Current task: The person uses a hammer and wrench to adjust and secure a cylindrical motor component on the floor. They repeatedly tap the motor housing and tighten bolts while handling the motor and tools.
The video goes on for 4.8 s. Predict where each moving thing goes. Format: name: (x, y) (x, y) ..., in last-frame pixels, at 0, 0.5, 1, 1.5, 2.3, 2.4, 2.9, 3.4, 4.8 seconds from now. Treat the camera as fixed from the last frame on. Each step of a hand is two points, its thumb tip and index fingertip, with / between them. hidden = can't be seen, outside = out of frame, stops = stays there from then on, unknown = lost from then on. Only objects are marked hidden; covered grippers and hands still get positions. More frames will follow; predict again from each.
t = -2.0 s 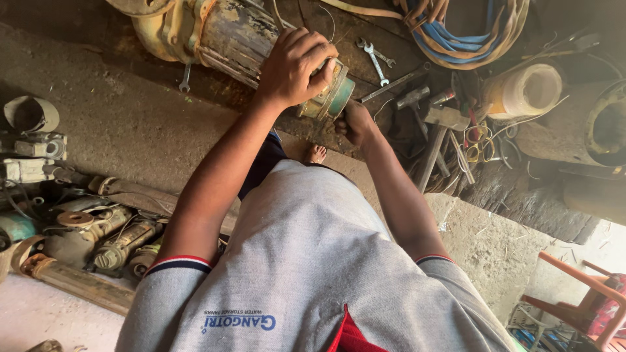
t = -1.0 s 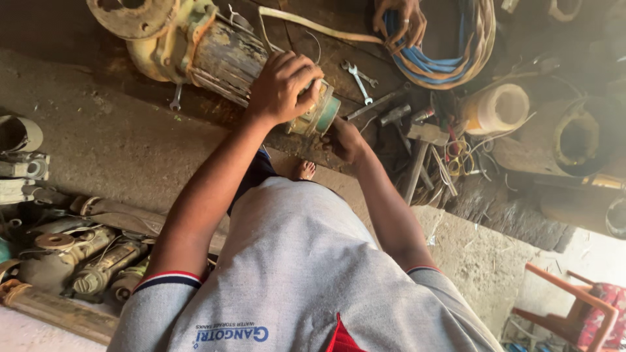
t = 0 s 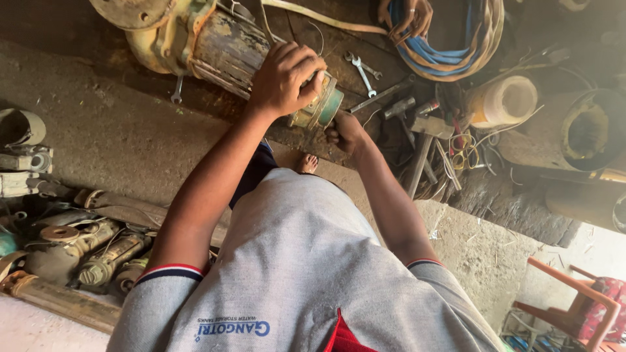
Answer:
rusty cylindrical pump motor: (227, 52) (227, 51) (226, 52) (226, 50) (220, 65) (219, 64) (223, 59) (219, 60) (214, 57)
shiny silver open-end wrench: (364, 76) (364, 76) (364, 76) (364, 76) (368, 82) (363, 103) (327, 147) (316, 143) (295, 142)
left hand: (321, 72)/(318, 66) (321, 73)/(318, 66) (321, 73)/(318, 67) (320, 73)/(317, 67) (315, 132)/(317, 101) (310, 136)/(318, 110) (311, 129)/(305, 124) (312, 130)/(310, 122) (309, 122)/(307, 117)
right hand: (329, 107)/(326, 119) (328, 107)/(326, 119) (328, 106)/(327, 117) (330, 107)/(330, 119) (371, 84)/(376, 76) (371, 106)/(372, 95) (327, 148)/(328, 132) (320, 146)/(324, 132) (305, 151)/(307, 147)

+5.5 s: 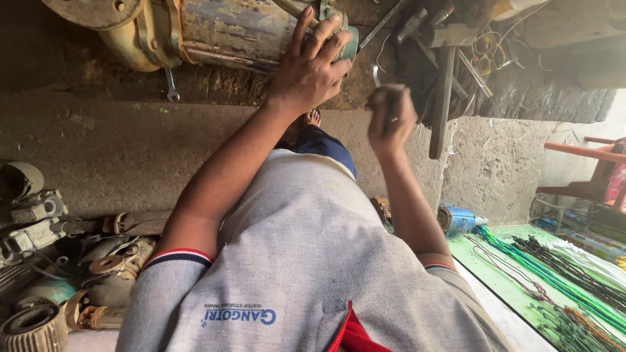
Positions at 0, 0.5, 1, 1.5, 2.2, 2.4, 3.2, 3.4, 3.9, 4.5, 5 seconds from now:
shiny silver open-end wrench: (379, 86) (354, 101) (370, 82) (353, 101) (372, 75) (384, 94) (371, 84) (372, 81) (373, 74) (375, 76) (380, 79)
left hand: (340, 71)/(337, 68) (341, 74)/(339, 68) (342, 71)/(337, 73) (343, 74)/(340, 67) (344, 74)/(336, 72) (339, 72)/(339, 68) (337, 77)/(349, 59) (338, 80)/(348, 59) (333, 74)/(346, 60) (342, 78)/(349, 61) (343, 82)/(350, 65)
right hand: (382, 90)/(377, 91) (351, 105)/(353, 100) (372, 69)/(368, 80) (350, 103)/(354, 99) (372, 56)/(370, 66) (387, 79)/(379, 84) (353, 75)/(354, 80) (352, 72)/(351, 82) (350, 70)/(349, 86) (351, 74)/(349, 86) (351, 79)/(352, 86)

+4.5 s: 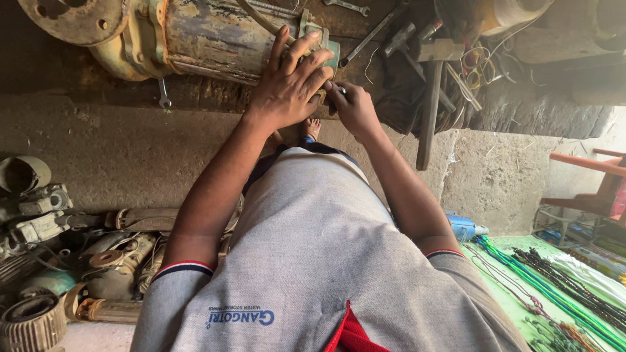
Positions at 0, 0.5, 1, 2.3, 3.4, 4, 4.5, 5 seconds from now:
rusty cylindrical pump motor: (205, 39) (203, 41) (206, 50) stops
dull dark open-end wrench: (347, 6) (347, 6) (347, 6) (347, 6) (347, 6) (359, 14) (336, 106) (319, 109)
small rusty bolt: hidden hidden hidden (326, 90) (315, 92) (307, 83) (305, 84) (294, 84)
left hand: (318, 89)/(323, 73) (319, 93)/(323, 77) (319, 92)/(320, 77) (319, 95)/(321, 76) (313, 99)/(303, 92) (305, 91)/(297, 85) (304, 94)/(292, 88) (293, 94)/(283, 88)
right hand: (328, 85)/(328, 96) (327, 90)/(331, 97) (333, 86)/(333, 97) (330, 93)/(336, 93) (365, 17)/(365, 6) (372, 36)/(374, 29) (349, 118)/(355, 114) (327, 123)/(331, 119)

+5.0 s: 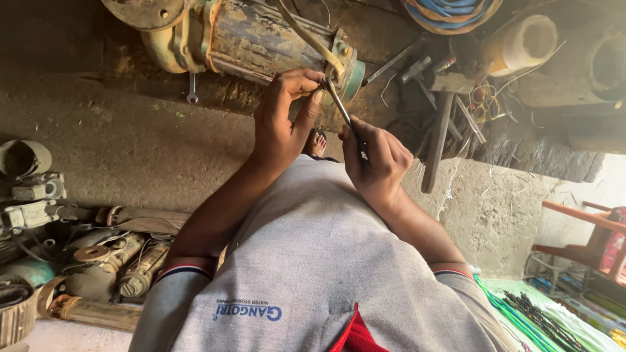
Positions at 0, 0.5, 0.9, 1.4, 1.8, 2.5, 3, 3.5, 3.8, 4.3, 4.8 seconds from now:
shiny silver open-end wrench: hidden hidden hidden hidden (354, 145) (347, 155) (357, 166) (356, 164) (355, 143) (329, 138) (351, 119)
dull dark open-end wrench: (342, 110) (328, 113) (317, 115) (295, 148) (300, 158) (305, 161) (316, 182) (314, 164) (321, 165) (314, 132) hidden
small rusty bolt: (324, 83) (315, 85) (313, 85) (312, 116) (321, 131) (324, 132) (334, 154) (337, 158) (336, 162) (324, 130) (322, 113)
left hand: (321, 93)/(312, 86) (310, 95)/(303, 85) (302, 94)/(298, 87) (300, 118)/(294, 112) (307, 133)/(300, 124) (310, 135)/(304, 126) (321, 149)/(317, 141) (324, 153)/(321, 147) (323, 156)/(322, 150) (311, 122)/(317, 117) (308, 111)/(309, 110)
right hand: (349, 124)/(354, 121) (336, 131)/(341, 126) (318, 136)/(325, 128) (378, 144)/(371, 134) (375, 151)/(384, 145) (349, 164)/(361, 172) (375, 171)/(380, 166) (388, 167)/(384, 152) (380, 101)/(366, 113) (329, 131)/(306, 145) (379, 111)/(372, 107)

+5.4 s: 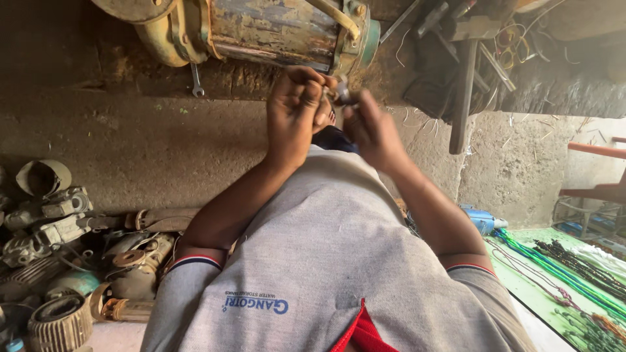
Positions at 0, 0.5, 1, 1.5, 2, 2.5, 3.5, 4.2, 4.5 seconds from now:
shiny silver open-end wrench: (347, 96) (348, 133) (357, 132) (371, 123) (379, 128) (401, 86) (379, 84) (394, 66) (386, 66)
small rusty bolt: (331, 94) (335, 95) (340, 96) (352, 93) (361, 92) (367, 89) hidden (366, 68) (356, 61)
left hand: (316, 85)/(320, 81) (321, 88)/(327, 84) (331, 90)/(335, 88) (343, 87)/(344, 85) (356, 87)/(355, 82) (362, 88)/(358, 84) (370, 103)/(366, 90) (341, 97)/(327, 77) (320, 106)/(308, 93)
right hand: (350, 109)/(346, 106) (342, 103)/(344, 95) (350, 95)/(353, 95) (365, 94)/(362, 100) (377, 91)/(379, 91) (374, 75)/(369, 101) (378, 89)/(372, 105) (374, 72)/(375, 65) (365, 67)/(370, 59)

